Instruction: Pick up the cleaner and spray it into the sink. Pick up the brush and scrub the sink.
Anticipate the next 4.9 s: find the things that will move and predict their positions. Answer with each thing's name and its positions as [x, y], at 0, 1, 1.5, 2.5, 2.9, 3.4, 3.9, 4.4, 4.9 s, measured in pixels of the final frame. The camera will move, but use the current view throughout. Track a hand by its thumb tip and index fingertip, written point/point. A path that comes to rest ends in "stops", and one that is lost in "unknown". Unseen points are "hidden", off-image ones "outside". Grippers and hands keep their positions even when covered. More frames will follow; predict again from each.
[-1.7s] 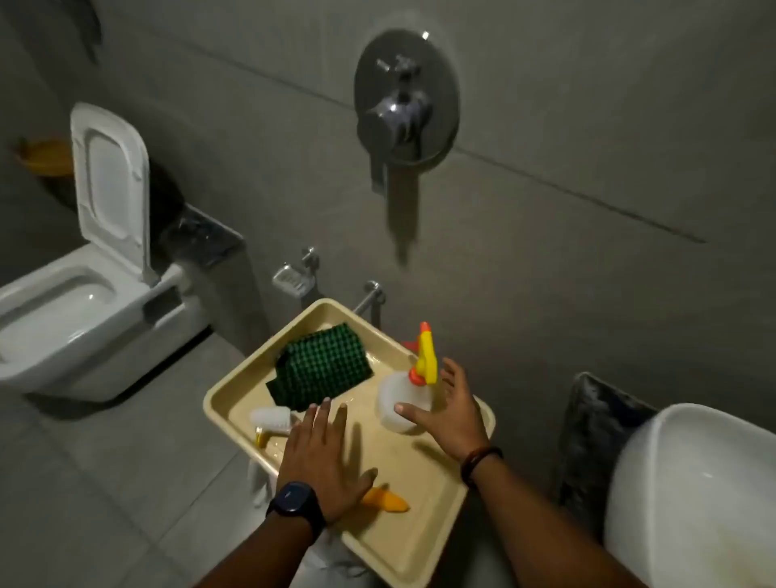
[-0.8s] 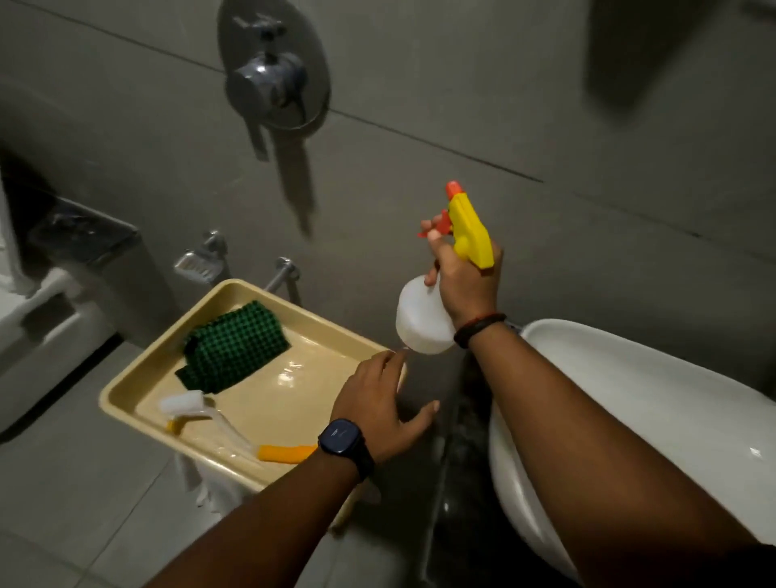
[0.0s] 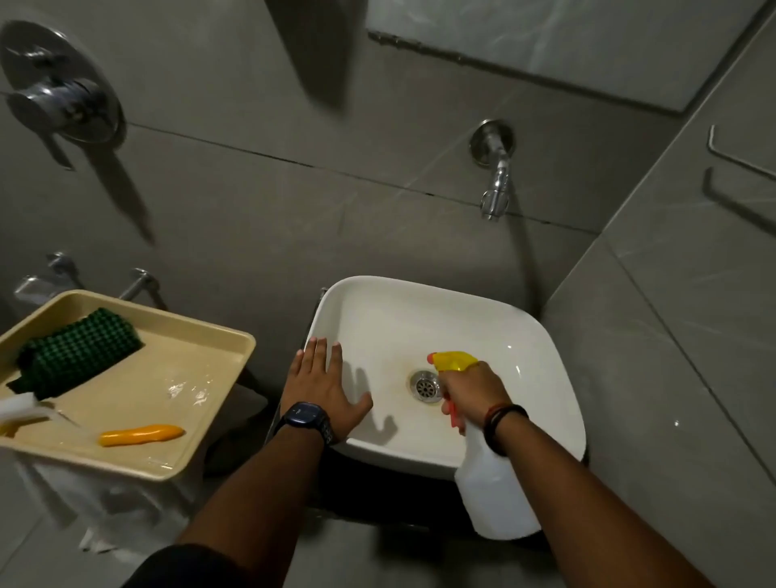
white spray bottle with yellow trigger head: [487, 467] [519, 473] [543, 505] [160, 314] [162, 339] [179, 344] stops
white scrub brush with orange handle: [87, 432] [87, 432] [87, 432] [87, 432] [87, 432] [87, 432] [90, 416] [196, 335] [475, 412]
left hand: [370, 388]/[335, 335] [370, 388]/[334, 335] [369, 387]/[333, 335] [107, 394]/[68, 351] [99, 394]/[51, 356] [88, 404]/[30, 374] [65, 407]/[11, 383] [165, 345]/[121, 310] [402, 409]/[365, 345]
right hand: [447, 380]/[426, 357] [490, 374]/[482, 374] [502, 399]/[487, 383] [143, 263]/[139, 249] [136, 294]/[149, 282] [146, 374]/[161, 359] [122, 424]/[127, 415] [221, 369]/[234, 375] [484, 424]/[500, 442]

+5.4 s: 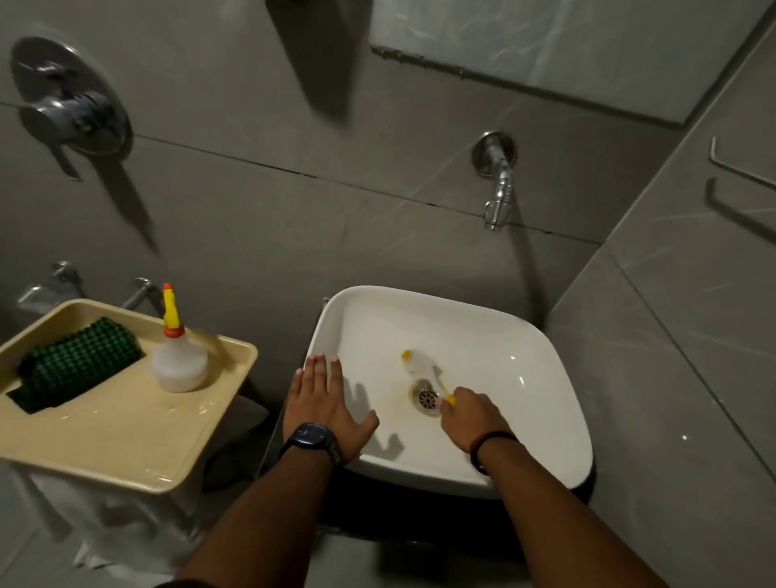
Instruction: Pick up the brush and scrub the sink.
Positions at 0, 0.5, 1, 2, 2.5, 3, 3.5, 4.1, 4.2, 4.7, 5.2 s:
white scrub brush with orange handle: [441, 387] [449, 429] [478, 398] [492, 422] [415, 410] [420, 399] [456, 433] [484, 414] [441, 420] [476, 409] [480, 391]
left hand: [375, 406]/[334, 350] [378, 405]/[336, 348] [377, 405]/[337, 348] [378, 406]/[337, 349] [378, 404]/[337, 348] [378, 405]/[336, 348] [379, 405]/[337, 349] [377, 406]/[336, 348] [376, 406]/[334, 348] [377, 406]/[334, 348] [407, 352]/[375, 342]
right hand: [443, 400]/[454, 404] [458, 422]/[473, 446] [472, 398]/[490, 406] [490, 419]/[504, 429] [415, 401]/[430, 418] [417, 401]/[429, 426] [456, 432]/[467, 438] [485, 408]/[497, 414] [443, 409]/[458, 428] [480, 404]/[489, 404] [481, 387]/[477, 417]

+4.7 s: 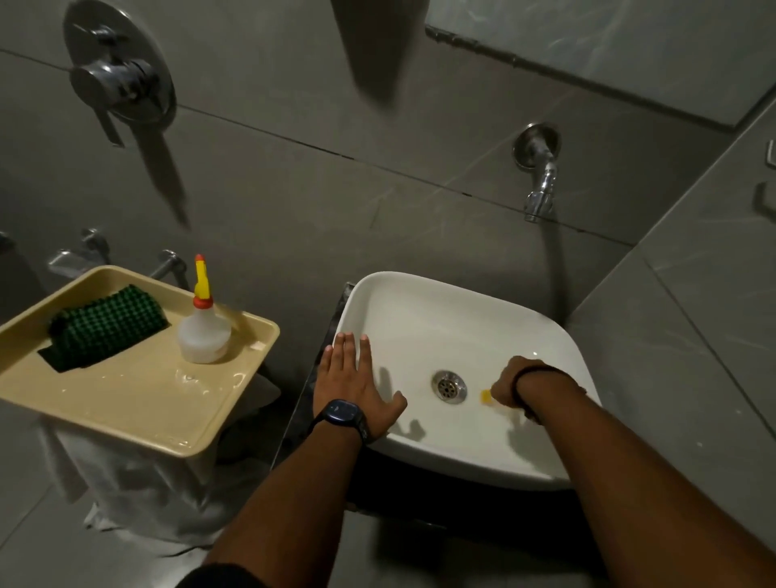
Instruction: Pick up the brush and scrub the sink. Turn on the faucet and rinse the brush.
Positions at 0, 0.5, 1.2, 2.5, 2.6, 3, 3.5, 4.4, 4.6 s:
white scrub brush with orange handle: [502, 398] [503, 376] [558, 330] [569, 333] [579, 331] [566, 311] [569, 323] [554, 350] [552, 353]
left hand: [401, 388]/[362, 329] [437, 336]/[403, 326] [526, 188]/[541, 215] [569, 197]/[546, 205] [569, 198]/[545, 206] [568, 199]/[546, 205] [568, 200]/[543, 208] [562, 203]/[538, 207] [568, 214]/[533, 210]
right hand: [504, 393]/[512, 394] [510, 375]/[504, 404] [574, 335]/[543, 354] [583, 325]/[564, 356] [593, 329]/[568, 358] [565, 325]/[582, 349] [581, 316]/[561, 344] [549, 357]/[562, 372] [542, 360]/[556, 379]

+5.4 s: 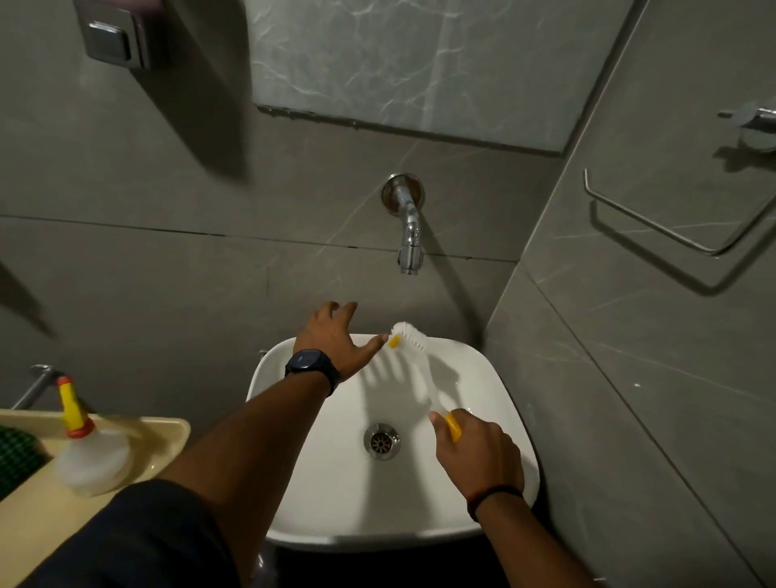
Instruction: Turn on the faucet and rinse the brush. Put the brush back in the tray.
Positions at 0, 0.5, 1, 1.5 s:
white scrub brush with orange handle: [436, 400] [205, 404] outside outside
left hand: [383, 334]/[353, 303] [123, 445]/[79, 430] outside outside
right hand: [433, 412]/[454, 439] [211, 432]/[226, 439] [0, 567]/[15, 553] outside/[22, 574]

